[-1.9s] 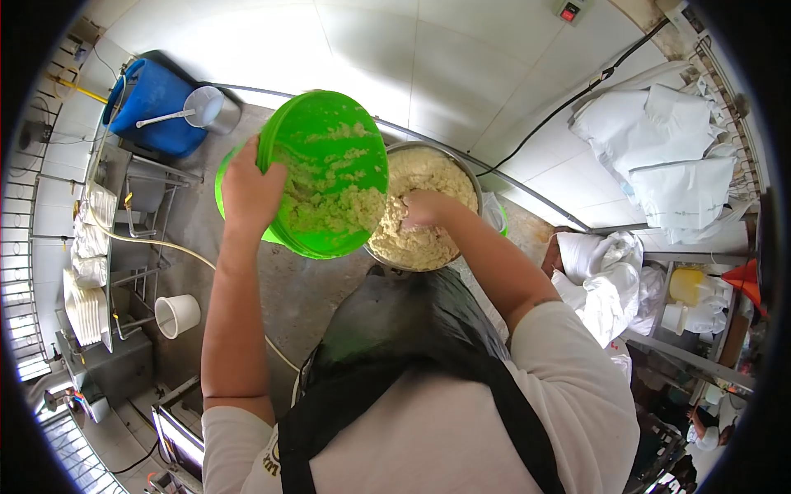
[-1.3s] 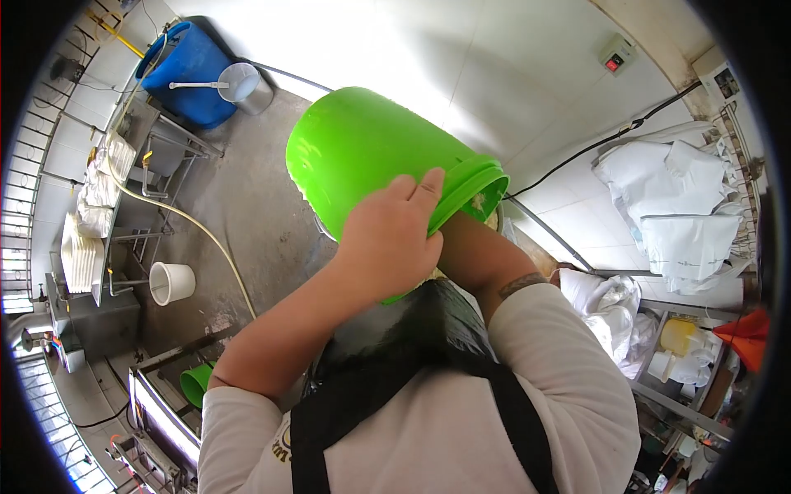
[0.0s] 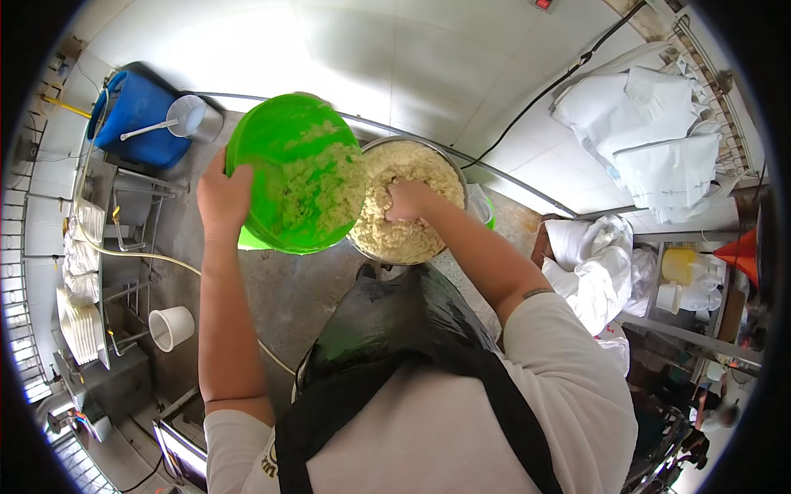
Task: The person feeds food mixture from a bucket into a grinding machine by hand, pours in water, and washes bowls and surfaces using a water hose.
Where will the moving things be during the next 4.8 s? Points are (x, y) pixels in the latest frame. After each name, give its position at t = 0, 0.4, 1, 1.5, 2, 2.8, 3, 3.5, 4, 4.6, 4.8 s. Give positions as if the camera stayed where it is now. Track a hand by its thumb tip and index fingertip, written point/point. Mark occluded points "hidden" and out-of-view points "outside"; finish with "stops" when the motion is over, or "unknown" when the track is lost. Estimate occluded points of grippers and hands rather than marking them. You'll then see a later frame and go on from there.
large green plastic bucket: (294, 173) (289, 175) (282, 178) (288, 159) (295, 159) (280, 159) (281, 159) (286, 165) (305, 167) (285, 179) (295, 184)
left hand: (243, 164)/(235, 142) (237, 168)/(232, 149) (254, 177)/(235, 149) (343, 208)/(328, 147) (365, 215)/(352, 146) (317, 127)/(298, 95) (282, 135)/(262, 107) (265, 163)/(245, 130) (371, 230)/(358, 169) (290, 164)/(273, 125) (347, 174)/(322, 131)
right hand: (391, 214)/(391, 197) (408, 245)/(397, 204) (386, 206)/(378, 195) (284, 178)/(279, 161) (290, 185)/(286, 167) (362, 198)/(359, 187) (393, 188)/(388, 172) (394, 207)/(396, 195) (302, 192)/(300, 175) (369, 214)/(361, 202) (312, 231)/(302, 219)

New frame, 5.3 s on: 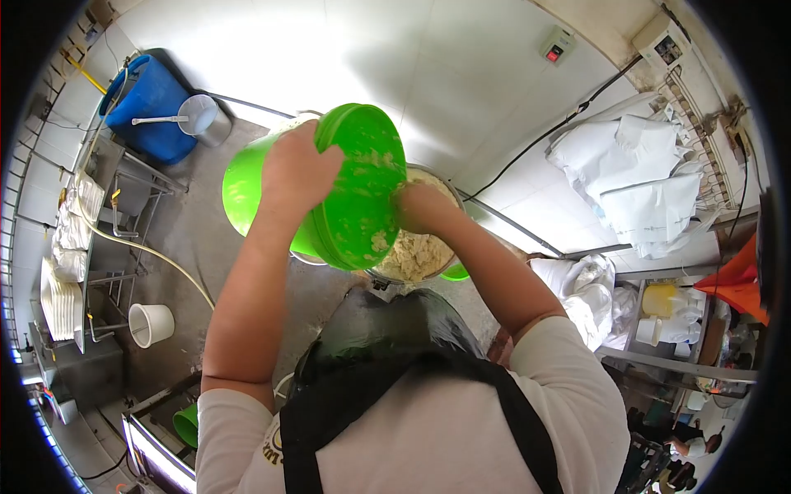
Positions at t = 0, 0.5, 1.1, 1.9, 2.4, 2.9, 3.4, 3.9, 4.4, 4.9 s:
large green plastic bucket: (324, 188) (313, 190) (265, 292) (273, 293) (283, 324) (267, 316) stops
cream water hose: (183, 272) (183, 272) (183, 272) (183, 272) (183, 272) (183, 272) (183, 272) (206, 350) (199, 372) (168, 388)
left hand: (332, 149)/(319, 136) (268, 175)/(257, 158) (222, 321)/(211, 308) (218, 322)/(214, 317) (255, 343)/(250, 342) (255, 367)/(246, 366) (224, 475)/(217, 485) (208, 476)/(213, 482) (215, 486)/(216, 484) (206, 446)/(201, 439)
right hand: (402, 219)/(402, 211) (406, 212)/(405, 205) (390, 251)/(384, 207) (297, 294)/(298, 289) (422, 347)/(428, 347) (399, 351)/(406, 353) (358, 388)/(362, 384) (285, 404)/(289, 406) (273, 400)/(279, 399) (234, 361)/(238, 360)

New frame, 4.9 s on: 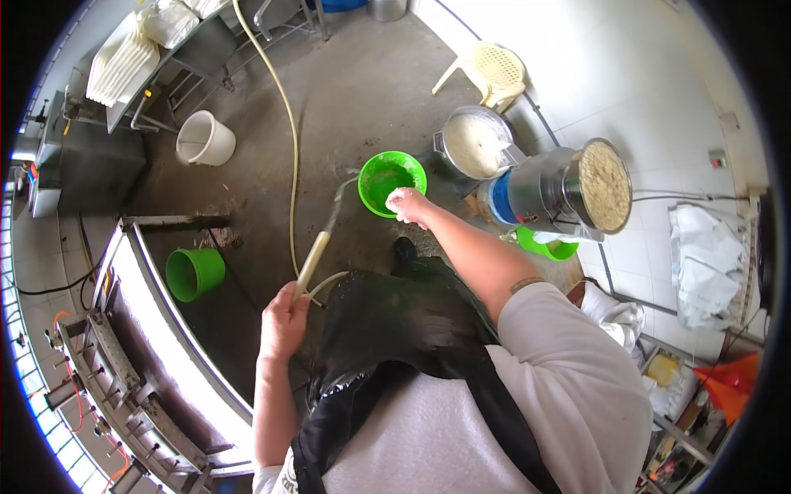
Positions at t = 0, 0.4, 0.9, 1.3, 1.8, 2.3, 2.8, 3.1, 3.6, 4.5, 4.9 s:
large green plastic bucket: (391, 183) (391, 183) (392, 185) (364, 186) (329, 235) (322, 236) (315, 225) (299, 226) (288, 225) (298, 257) (285, 230)
cream water hose: (295, 185) (313, 159) (319, 178) (307, 171) (267, 156) (242, 189) (243, 192) (220, 208) (219, 197) (244, 196) (219, 198)
left hand: (305, 298)/(296, 284) (352, 240)/(348, 229) (368, 234)/(365, 226) (364, 236)/(359, 229) (280, 267)/(275, 268) (257, 313)/(255, 316) (267, 332)/(266, 336) (295, 360)/(293, 351) (287, 372)/(283, 366) (256, 314)/(255, 317) (301, 365)/(294, 357)
right hand: (386, 205)/(387, 207) (376, 179)/(375, 177) (420, 195)/(432, 194) (393, 195)/(395, 192) (374, 222)/(376, 210) (368, 221)/(373, 208) (372, 210)/(372, 194) (356, 216)/(355, 193) (349, 216)/(349, 200) (351, 236)/(349, 217) (335, 223)/(336, 215)

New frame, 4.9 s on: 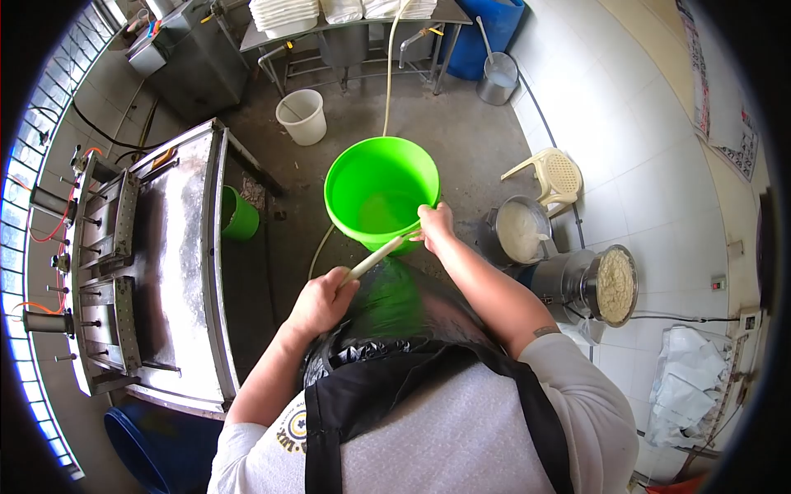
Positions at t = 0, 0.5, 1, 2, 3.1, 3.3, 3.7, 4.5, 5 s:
large green plastic bucket: (382, 194) (369, 199) (379, 216) (535, 276) (665, 234) (670, 232) (676, 246) stops
cream water hose: (386, 126) (362, 119) (307, 230) (402, 115) stops
left hand: (354, 285)/(348, 279) (294, 281)/(289, 286) (197, 283)/(199, 291) (520, 243)/(504, 247) (675, 247)/(676, 233) (679, 257)/(678, 244) (677, 268)/(679, 254) (675, 269)/(678, 251) (676, 277)/(677, 264)
right hand: (423, 208)/(423, 205) (414, 207)/(409, 208) (422, 229)/(419, 228) (541, 314)/(538, 304) (604, 295)/(626, 284) (604, 292)/(614, 276) (609, 292)/(608, 288) (610, 298)/(616, 285) (598, 294)/(596, 289)

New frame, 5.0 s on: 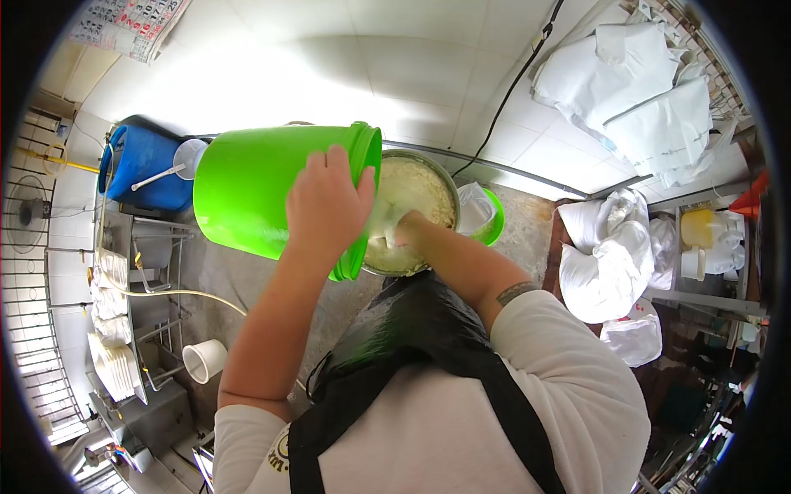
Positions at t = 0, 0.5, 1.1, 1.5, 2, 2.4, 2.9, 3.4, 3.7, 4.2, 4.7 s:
large green plastic bucket: (284, 198) (276, 183) (267, 189) (266, 196) (270, 219) (252, 286) (253, 305) (263, 288) (267, 288) (251, 298) (255, 316)
left hand: (367, 173)/(339, 165) (355, 145)/(332, 140) (337, 139)/(309, 140) (311, 147)/(283, 141) (221, 222)/(209, 214) (217, 317)/(213, 315) (230, 334)/(227, 334) (235, 324)/(231, 322) (237, 324)/(231, 321) (232, 337)/(229, 335) (249, 348)/(253, 349)
right hand: (395, 242)/(393, 235) (399, 221)/(385, 183) (396, 235)/(383, 208) (405, 237)/(397, 195) (355, 242)/(344, 216) (381, 232)/(384, 221) (375, 239)/(373, 225) (416, 249)/(409, 215) (368, 236)/(368, 212) (406, 241)/(402, 229) (386, 254)/(389, 228)

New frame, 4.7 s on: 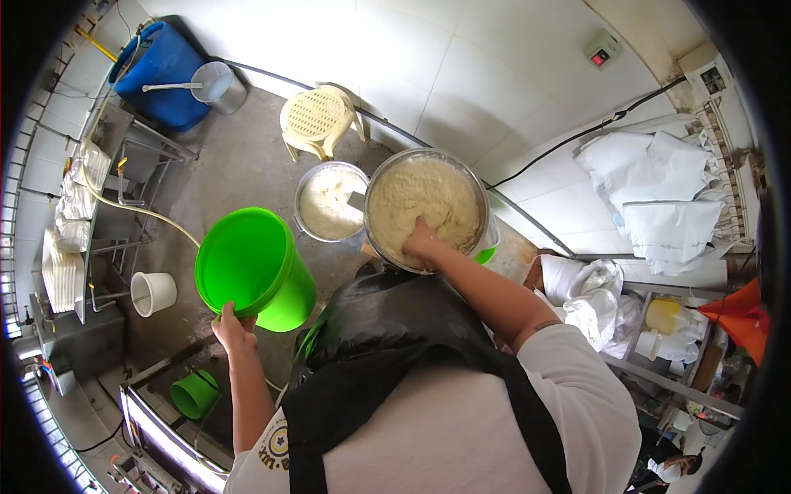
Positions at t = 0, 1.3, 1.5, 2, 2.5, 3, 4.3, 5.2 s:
large green plastic bucket: (253, 268) (298, 93) (304, 91) stops
left hand: (229, 300)/(232, 302) (283, 114)/(284, 116) (290, 108)/(290, 114) (326, 217)/(330, 224) (329, 237)/(330, 237) (310, 274)/(311, 269) (296, 267)/(299, 263) (333, 259)/(334, 255)
right hand: (403, 247)/(412, 223) (430, 238)/(434, 193) (438, 248)/(437, 203) (415, 228)/(425, 209) (416, 244)/(412, 228) (406, 216)/(409, 191) (432, 207)/(450, 182) (407, 231)/(408, 210)

